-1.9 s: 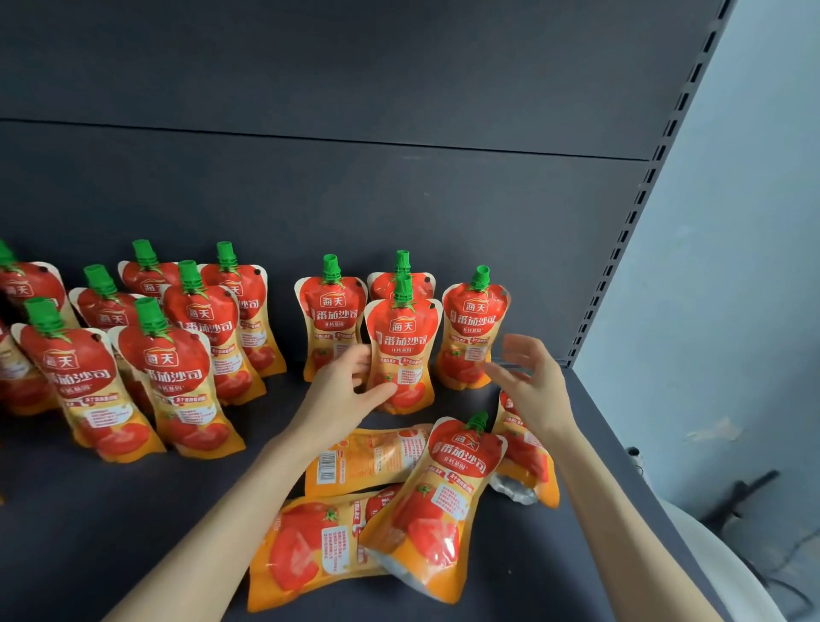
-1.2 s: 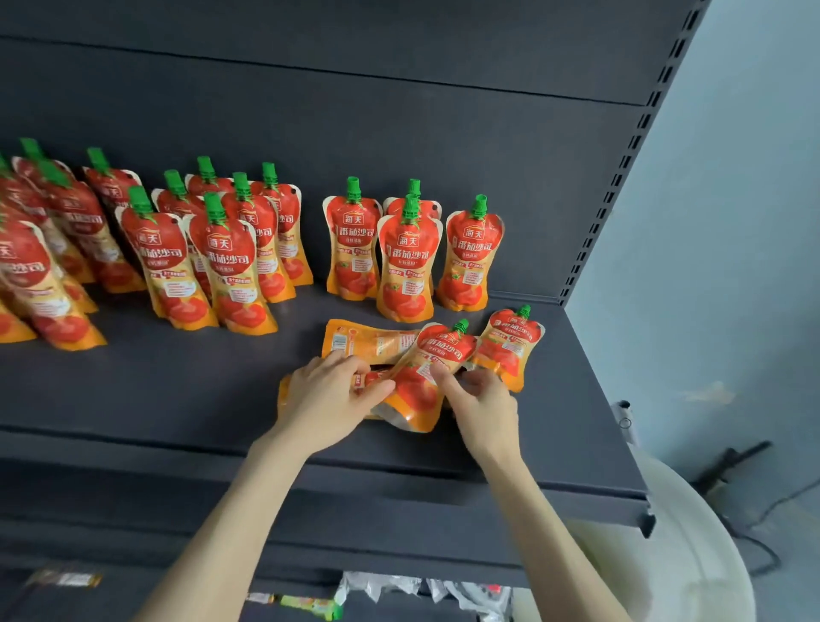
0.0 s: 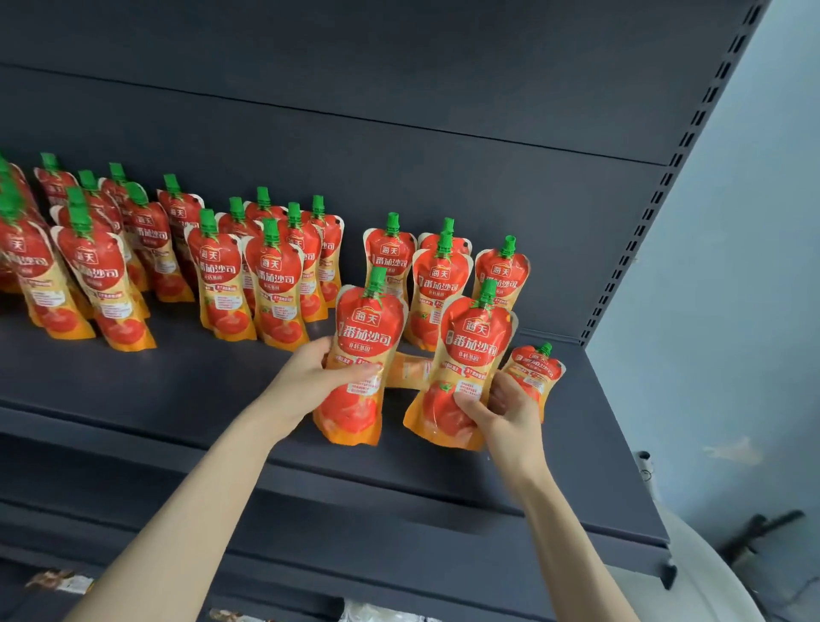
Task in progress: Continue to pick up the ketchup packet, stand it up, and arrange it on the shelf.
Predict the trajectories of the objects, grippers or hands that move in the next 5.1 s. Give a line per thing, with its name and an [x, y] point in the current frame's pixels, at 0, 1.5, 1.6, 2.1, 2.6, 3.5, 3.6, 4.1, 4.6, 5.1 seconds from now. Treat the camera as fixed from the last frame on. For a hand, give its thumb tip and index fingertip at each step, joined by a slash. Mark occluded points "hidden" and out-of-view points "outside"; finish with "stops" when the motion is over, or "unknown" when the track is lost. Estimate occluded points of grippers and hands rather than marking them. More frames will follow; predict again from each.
red ketchup pouch with green cap: [359, 365] [367, 305] [366, 304] [362, 301] stops
red ketchup pouch with green cap: [464, 372] [423, 312] [423, 311] [421, 310] [420, 310] [421, 302] stops
red ketchup pouch with green cap: [407, 371] [407, 371] [407, 371] [407, 371] [407, 371] [411, 381] [424, 391] [471, 433] [488, 384] [459, 352]
red ketchup pouch with green cap: [533, 376] [533, 376] [533, 376] [533, 376] [533, 376] [521, 373] [532, 382] [562, 433] [553, 416] [524, 357]
left hand: [380, 367]/[373, 341] [375, 324]/[368, 295] [372, 327]/[365, 299] [366, 324]/[359, 294] [363, 329]/[351, 293] [426, 392]/[417, 361] [442, 417]/[424, 384] [476, 449]/[459, 405] [470, 385]/[464, 367] [466, 349]/[458, 335]
right hand: [459, 390]/[463, 373] [417, 335]/[431, 312] [415, 334]/[429, 312] [417, 332]/[428, 313] [419, 335]/[430, 314] [496, 381]/[513, 371] [512, 400]/[522, 387] [540, 441]/[584, 433] [551, 420]/[563, 423] [520, 368]/[533, 362]

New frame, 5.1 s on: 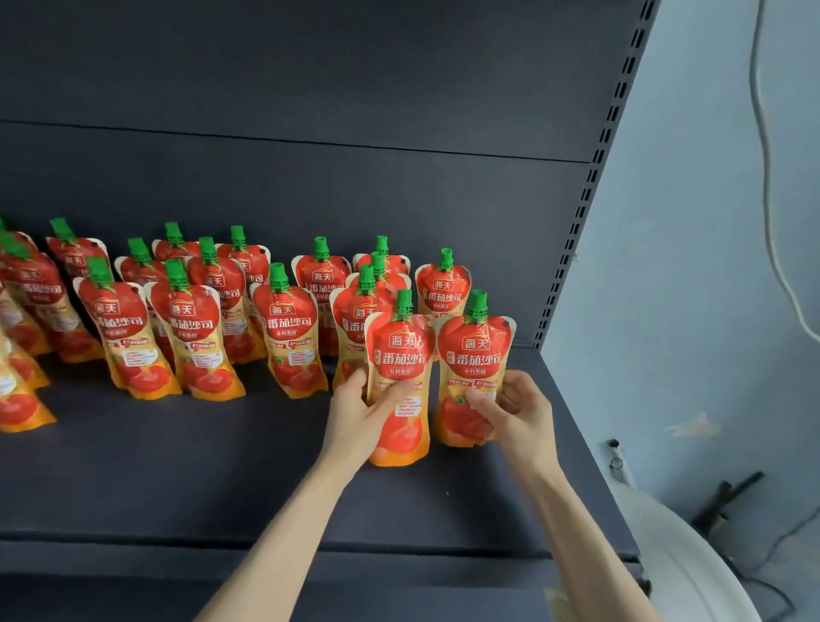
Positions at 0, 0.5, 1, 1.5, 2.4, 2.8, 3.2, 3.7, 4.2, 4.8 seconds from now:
red ketchup pouch with green cap: [398, 385] [399, 368] [399, 368] [399, 367] [400, 366] [399, 365] [400, 365] [401, 366] [401, 366] hidden
left hand: [409, 378]/[399, 363] [414, 403]/[400, 372] [411, 410]/[398, 373] [411, 413]/[397, 375] [408, 417]/[390, 378] [409, 418]/[390, 380] [405, 413]/[384, 377] [333, 501]/[326, 483] outside outside
right hand: [469, 390]/[482, 381] [456, 409]/[471, 374] [457, 407]/[473, 377] [455, 408]/[472, 375] [454, 409]/[478, 378] [456, 409]/[476, 378] [458, 407]/[484, 375] [451, 482]/[450, 466] outside outside

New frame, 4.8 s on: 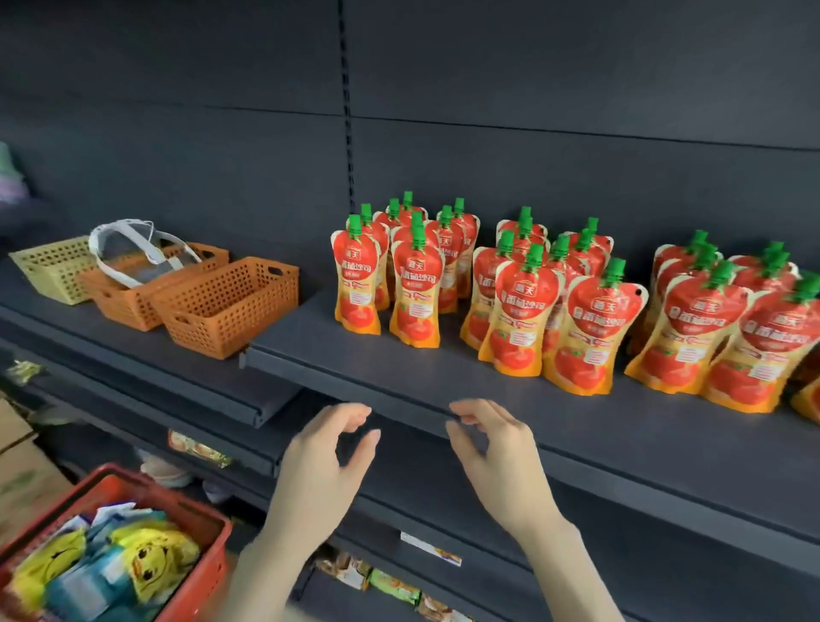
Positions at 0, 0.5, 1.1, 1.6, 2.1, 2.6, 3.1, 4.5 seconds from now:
red ketchup pouch with green cap: [389, 228] [389, 228] [389, 228] [389, 228] [389, 228] [389, 228] [388, 221] [376, 198]
left hand: [378, 434]/[374, 415] [351, 296]/[333, 269] [357, 284]/[359, 266] [356, 286]/[358, 265] [336, 225]/[338, 213] [386, 177]/[390, 178] [395, 198]/[402, 202] [385, 206]/[395, 212]
right hand: [453, 425]/[448, 406] [406, 304]/[422, 288] [403, 290]/[416, 289] [404, 293]/[416, 285] [410, 249]/[425, 239] [432, 196]/[446, 189] [438, 213]/[441, 207] [425, 221]/[425, 218]

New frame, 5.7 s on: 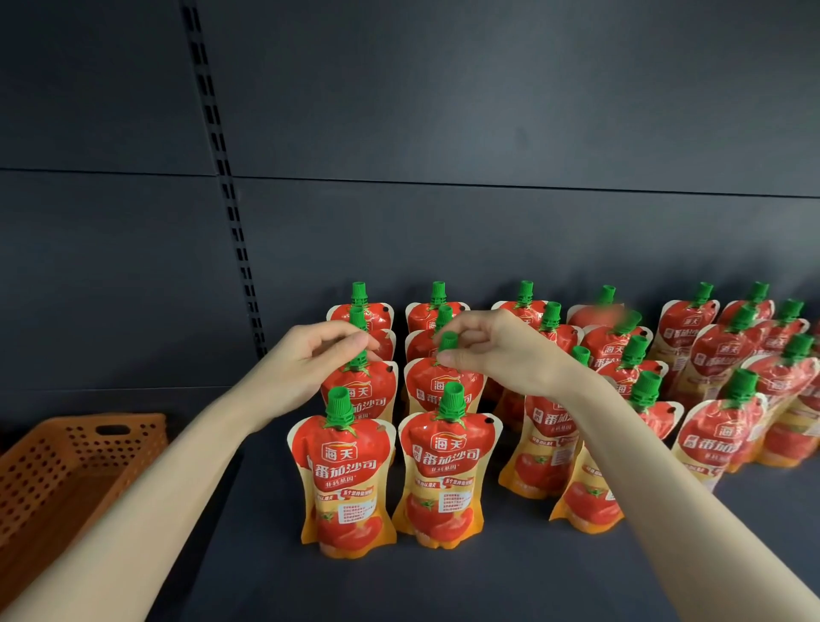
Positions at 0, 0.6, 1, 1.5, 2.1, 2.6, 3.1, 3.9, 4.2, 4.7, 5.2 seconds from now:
red ketchup pouch with green cap: [343, 481] [343, 481] [343, 481] [343, 481] [348, 485] [360, 464] [359, 455] [357, 459] [357, 463] [351, 438] [351, 438]
red ketchup pouch with green cap: [445, 475] [445, 475] [445, 475] [445, 475] [446, 478] [456, 458] [450, 450] [454, 454] [455, 459] [456, 434] [456, 434]
left hand: [366, 335]/[384, 342] [365, 332]/[383, 341] [365, 330]/[382, 341] [349, 314]/[376, 316] [378, 460]/[356, 413] [388, 470]/[361, 417] [383, 484]/[366, 443] [383, 486]/[364, 443] [374, 493]/[351, 450] [493, 568]/[492, 563] [660, 493]/[595, 444]
right hand: [436, 353]/[431, 338] [443, 350]/[430, 338] [442, 351]/[429, 331] [462, 329]/[454, 315] [453, 470]/[446, 423] [458, 477]/[459, 430] [444, 489]/[449, 442] [445, 493]/[451, 442] [455, 490]/[472, 445] [601, 556]/[591, 543] [728, 481]/[741, 447]

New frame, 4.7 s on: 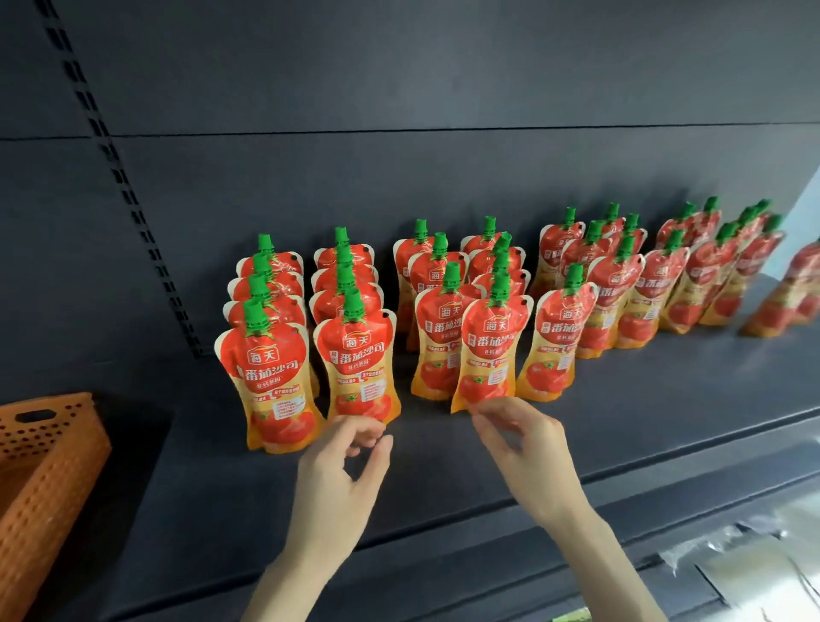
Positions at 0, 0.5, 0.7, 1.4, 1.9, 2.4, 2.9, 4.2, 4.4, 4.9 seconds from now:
red ketchup pouch with green cap: [489, 350] [489, 350] [490, 351] [450, 389] [305, 429] [286, 421] [278, 426] stops
red ketchup pouch with green cap: [557, 340] [557, 340] [561, 337] [520, 370] [398, 403] [378, 396] [376, 401] [371, 405] stops
left hand: [389, 438]/[387, 434] [522, 369]/[474, 341] [518, 365]/[482, 350] [469, 408]/[449, 381] [324, 453]/[307, 424] [315, 467]/[286, 430] [306, 472]/[280, 435] [305, 473]/[276, 437] [308, 475]/[270, 434] [328, 499]/[308, 480]
right hand: [474, 417]/[467, 409] [573, 353]/[586, 328] [556, 360]/[561, 335] [517, 395]/[504, 374] [390, 427]/[391, 399] [372, 446]/[382, 407] [370, 451]/[378, 410] [365, 454]/[379, 409] [364, 459]/[382, 409] [448, 453]/[445, 437]

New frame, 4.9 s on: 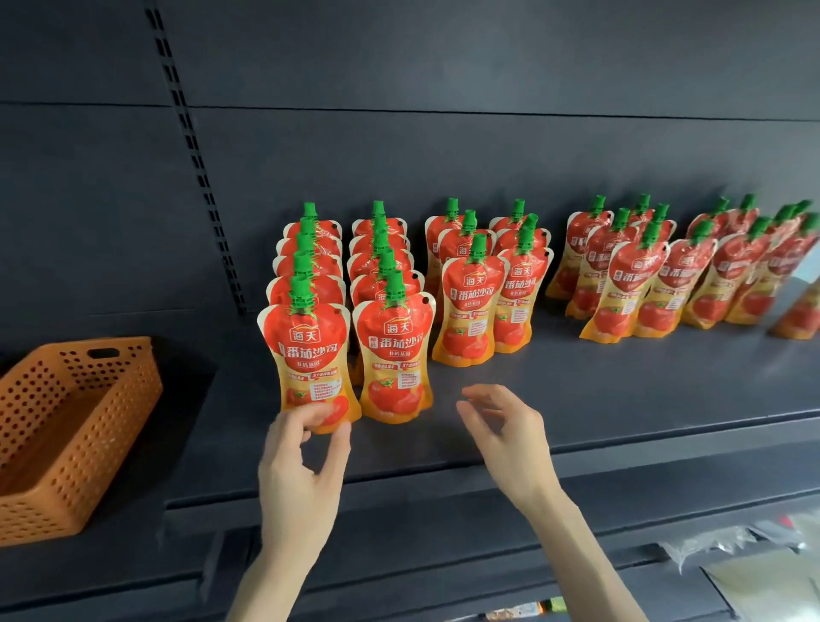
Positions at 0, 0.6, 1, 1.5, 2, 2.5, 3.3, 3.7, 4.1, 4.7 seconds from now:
left hand: [355, 423]/[338, 408] [511, 339]/[464, 312] [486, 309]/[447, 295] [485, 302]/[466, 285] [480, 301]/[458, 281] [480, 301]/[457, 279] [493, 291]/[440, 263] [497, 187]/[477, 174] [486, 204]/[469, 208] [479, 205]/[465, 204]
right hand: [462, 403]/[460, 389] [545, 309]/[546, 291] [514, 304]/[513, 275] [526, 310]/[527, 288] [527, 310]/[526, 289] [525, 311]/[522, 291] [545, 288]/[550, 265] [556, 206]/[550, 193] [524, 214]/[516, 211] [528, 216]/[517, 213]

